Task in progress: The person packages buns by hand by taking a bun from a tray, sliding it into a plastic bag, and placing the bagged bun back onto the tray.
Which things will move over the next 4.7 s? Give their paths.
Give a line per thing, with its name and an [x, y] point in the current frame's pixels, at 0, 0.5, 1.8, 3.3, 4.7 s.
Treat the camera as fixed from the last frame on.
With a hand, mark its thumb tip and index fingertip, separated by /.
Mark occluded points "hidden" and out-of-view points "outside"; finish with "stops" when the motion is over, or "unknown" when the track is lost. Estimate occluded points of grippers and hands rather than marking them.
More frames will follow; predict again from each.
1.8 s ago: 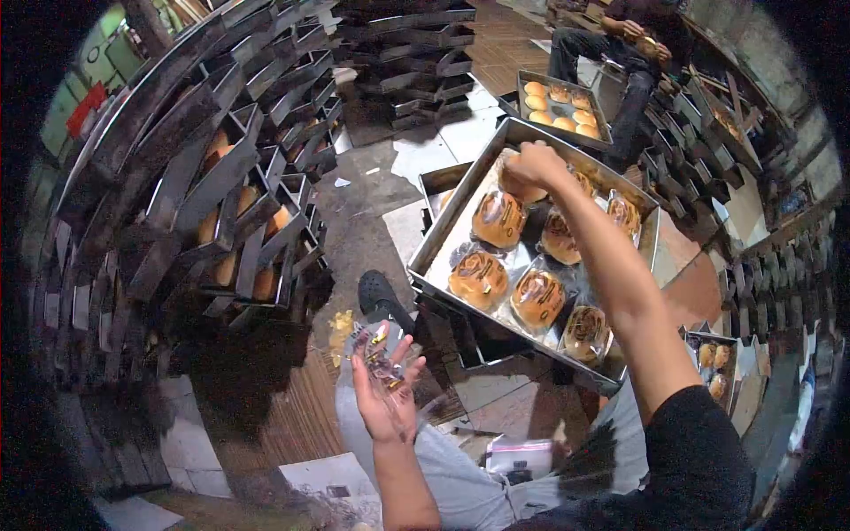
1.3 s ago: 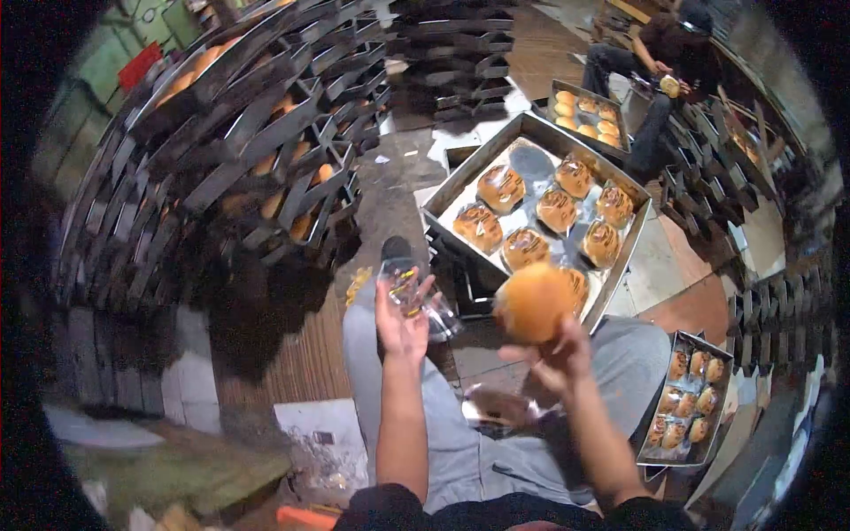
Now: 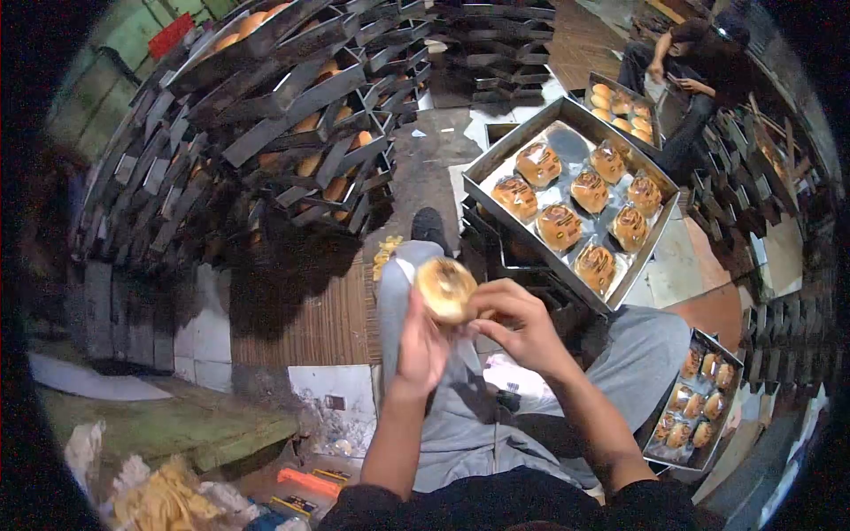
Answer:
round golden bun: [446, 289] [445, 324] [564, 150] hidden hidden
clear printed plastic bag: [446, 292] [445, 320] [565, 147] hidden hidden
metal tray of bagged buns: [572, 203] [572, 203] [572, 203] [719, 402] [709, 420]
left hand: [405, 291]/[448, 277] [417, 323]/[415, 314] [482, 291]/[475, 265] [493, 344]/[488, 335] [508, 403]/[511, 385]
right hand: [479, 323]/[475, 301] [463, 318]/[464, 310] [600, 149]/[599, 161] [683, 392]/[663, 384] [668, 394]/[678, 400]

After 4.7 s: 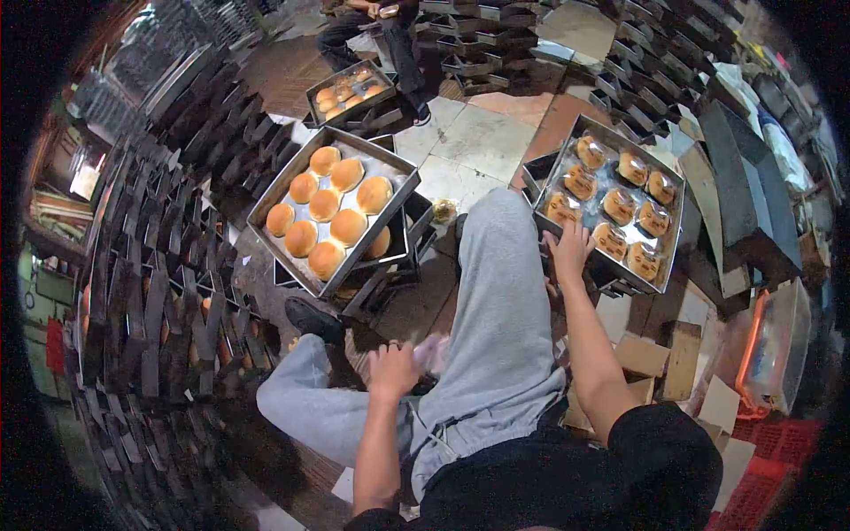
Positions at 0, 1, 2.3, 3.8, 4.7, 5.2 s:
round golden bun: [301, 238] [301, 238] [305, 244] [275, 330] [306, 366] [314, 389]
clear printed plastic bag: hidden [391, 381] [272, 323] [288, 330] [314, 364] [319, 391]
left hand: [421, 375]/[412, 361] [394, 385]/[372, 372] [235, 333]/[243, 312] [249, 347]/[262, 322] [265, 383]/[267, 391] [292, 413]/[301, 419]
right hand: [549, 232]/[565, 224] [397, 372]/[392, 365] [285, 236]/[291, 228] [327, 387]/[330, 387] [285, 334]/[291, 333] [312, 363]/[320, 370]

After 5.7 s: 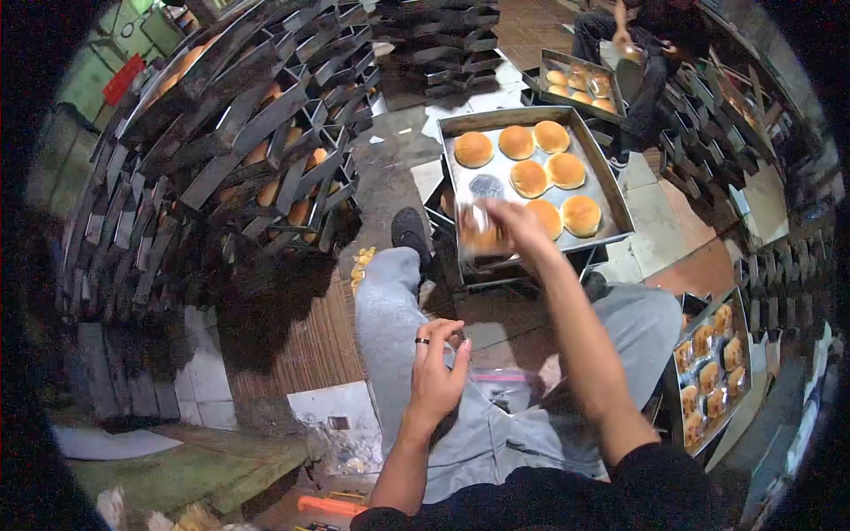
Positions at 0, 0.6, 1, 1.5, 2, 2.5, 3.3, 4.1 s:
round golden bun: [483, 230] [493, 185] stops
clear printed plastic bag: [481, 228] [493, 185] stops
round golden bun: [473, 149] [473, 149] [473, 149] [473, 149] [471, 148] [518, 206] [443, 258] [420, 324]
clear printed plastic bag: hidden [490, 372] [512, 381] [494, 308] [388, 260] [415, 258] [445, 263] [422, 323]
left hand: [467, 345]/[460, 327] [487, 377]/[481, 372] [497, 376]/[496, 359] [518, 337]/[522, 278] [361, 237]/[372, 224] [374, 244]/[394, 232] [411, 259]/[447, 243] [394, 342]/[395, 343]
right hand: [488, 204]/[484, 213] [496, 396]/[494, 384] [534, 369]/[529, 351] [491, 343]/[515, 261] [456, 150]/[456, 139] [529, 207]/[524, 193] [449, 332]/[455, 330] [442, 315]/[441, 313]

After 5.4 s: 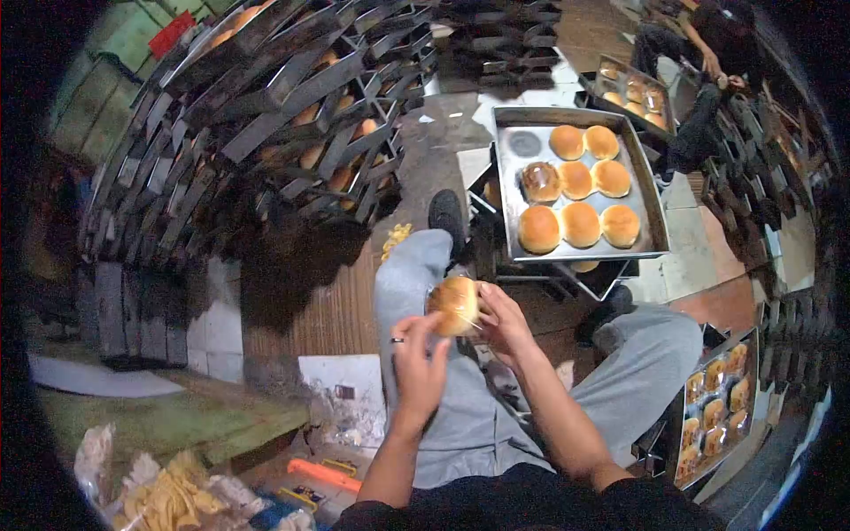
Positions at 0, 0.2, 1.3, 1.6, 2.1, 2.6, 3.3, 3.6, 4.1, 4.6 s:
round golden bun: [454, 305] [492, 263] [523, 139] stops
clear printed plastic bag: [454, 305] [489, 266] [523, 139] stops
round golden bun: [567, 142] [567, 142] [567, 142] [567, 142] [567, 142] [567, 141] [531, 272] [472, 283] [452, 243] [433, 305]
clear printed plastic bag: hidden hidden [532, 383] [527, 338] [388, 216] [421, 200] [456, 223] [448, 255] [449, 244] [430, 307]
left hand: [450, 343]/[436, 316] [482, 344]/[480, 315] [509, 365]/[512, 348] [525, 345]/[549, 303] [375, 207]/[387, 201] [401, 207]/[414, 199] [429, 221]/[447, 214] [430, 251]/[453, 240] [420, 244]/[452, 231] [414, 308]/[412, 296]
right hand: [480, 290]/[471, 285] [504, 242]/[500, 237] [556, 365]/[553, 348] [532, 367]/[548, 310] [462, 234]/[455, 217] [557, 120]/[562, 118] [544, 283]/[535, 245] [482, 330]/[474, 300] [491, 402]/[493, 404] [453, 295]/[451, 287]

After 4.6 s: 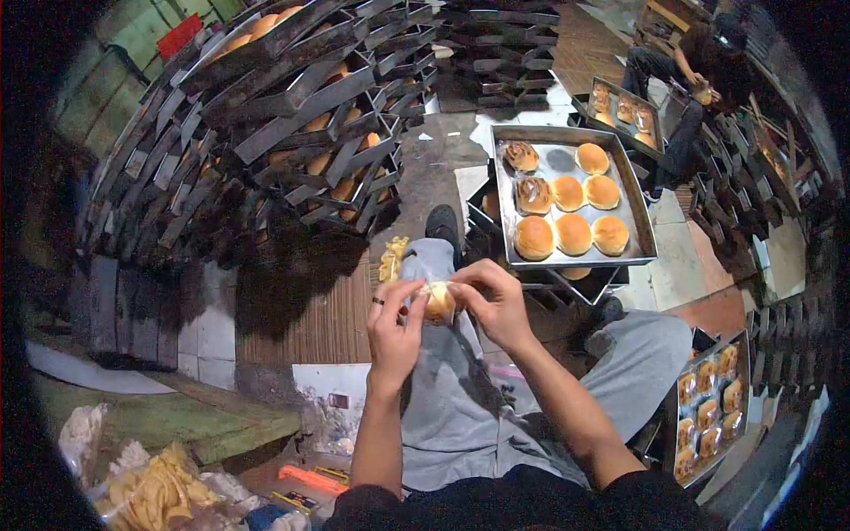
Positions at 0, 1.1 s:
round golden bun: [437, 301] [431, 328]
clear printed plastic bag: [437, 299] [432, 325]
left hand: [422, 300]/[420, 289] [421, 339]/[412, 331]
right hand: [459, 288]/[457, 280] [457, 309]/[458, 316]

